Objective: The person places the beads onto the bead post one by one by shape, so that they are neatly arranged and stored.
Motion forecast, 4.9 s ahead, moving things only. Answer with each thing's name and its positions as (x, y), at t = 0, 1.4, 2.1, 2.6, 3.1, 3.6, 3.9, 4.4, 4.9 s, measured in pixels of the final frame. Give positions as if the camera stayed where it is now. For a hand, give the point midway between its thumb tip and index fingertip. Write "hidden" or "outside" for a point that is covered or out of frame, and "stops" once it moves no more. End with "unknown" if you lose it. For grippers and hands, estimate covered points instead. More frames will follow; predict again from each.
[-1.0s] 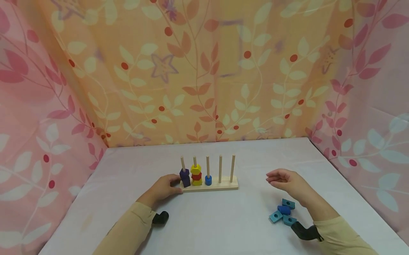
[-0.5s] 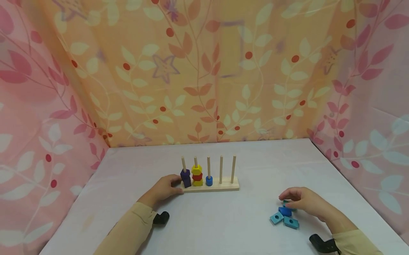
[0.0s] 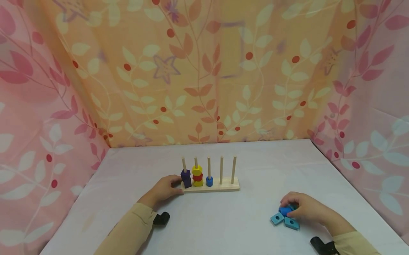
blue round bead: (286, 210) (236, 170) (216, 149) (209, 151) (209, 155) (209, 162) (209, 167) (209, 172) (210, 174)
right hand: (283, 213) (233, 173) (211, 151) (207, 153) (207, 155) (208, 162) (209, 169) (209, 174) (210, 176)

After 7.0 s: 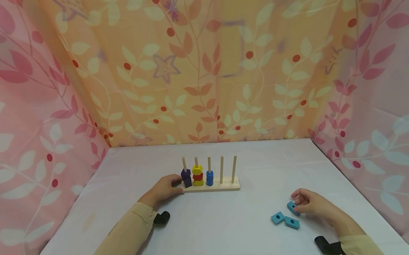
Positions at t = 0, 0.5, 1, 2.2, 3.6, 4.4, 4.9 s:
teal rectangular bead: (293, 208) (293, 206) (275, 172) (223, 151) (222, 164) (221, 174) (221, 181)
right hand: (293, 206) (293, 208) (273, 174) (222, 153) (222, 165) (222, 176) (223, 181)

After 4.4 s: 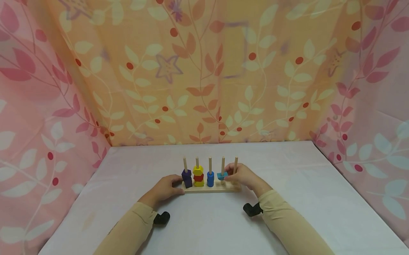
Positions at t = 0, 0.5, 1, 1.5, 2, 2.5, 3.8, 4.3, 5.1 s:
teal rectangular bead: (293, 226) (293, 226) (293, 226) (293, 226) (293, 226) (292, 225) (255, 164) (239, 149) (224, 153)
right hand: (223, 178) (224, 182) (230, 179) (257, 182) (283, 206) (292, 227) (255, 167) (238, 149) (225, 153)

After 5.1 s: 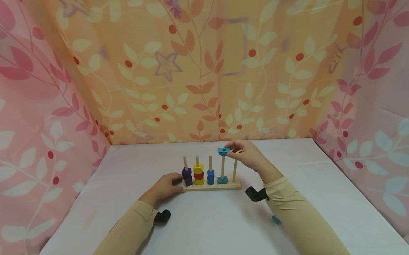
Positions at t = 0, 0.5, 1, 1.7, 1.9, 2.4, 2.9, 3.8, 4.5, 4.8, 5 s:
teal rectangular bead: (224, 151) (223, 154) (223, 156) (223, 161) (223, 165) (222, 173) (222, 177) stops
right hand: (225, 151) (223, 154) (226, 158) (225, 163) (225, 166) (224, 176) (224, 179) (258, 182) (278, 213) (279, 219) (279, 219)

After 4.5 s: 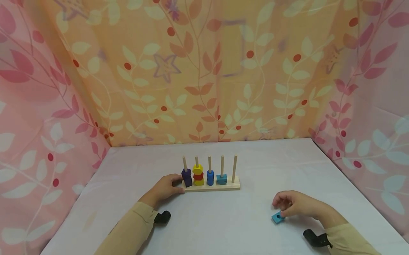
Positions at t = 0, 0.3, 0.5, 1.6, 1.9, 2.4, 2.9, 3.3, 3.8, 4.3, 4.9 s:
teal rectangular bead: (278, 217) (278, 217) (278, 216) (254, 159) (243, 148) (226, 149) (222, 151) (222, 155) (222, 158) (222, 166) (221, 174)
right hand: (277, 212) (279, 219) (278, 219) (253, 161) (244, 150) (226, 150) (222, 154) (223, 158) (223, 160) (223, 168) (223, 175)

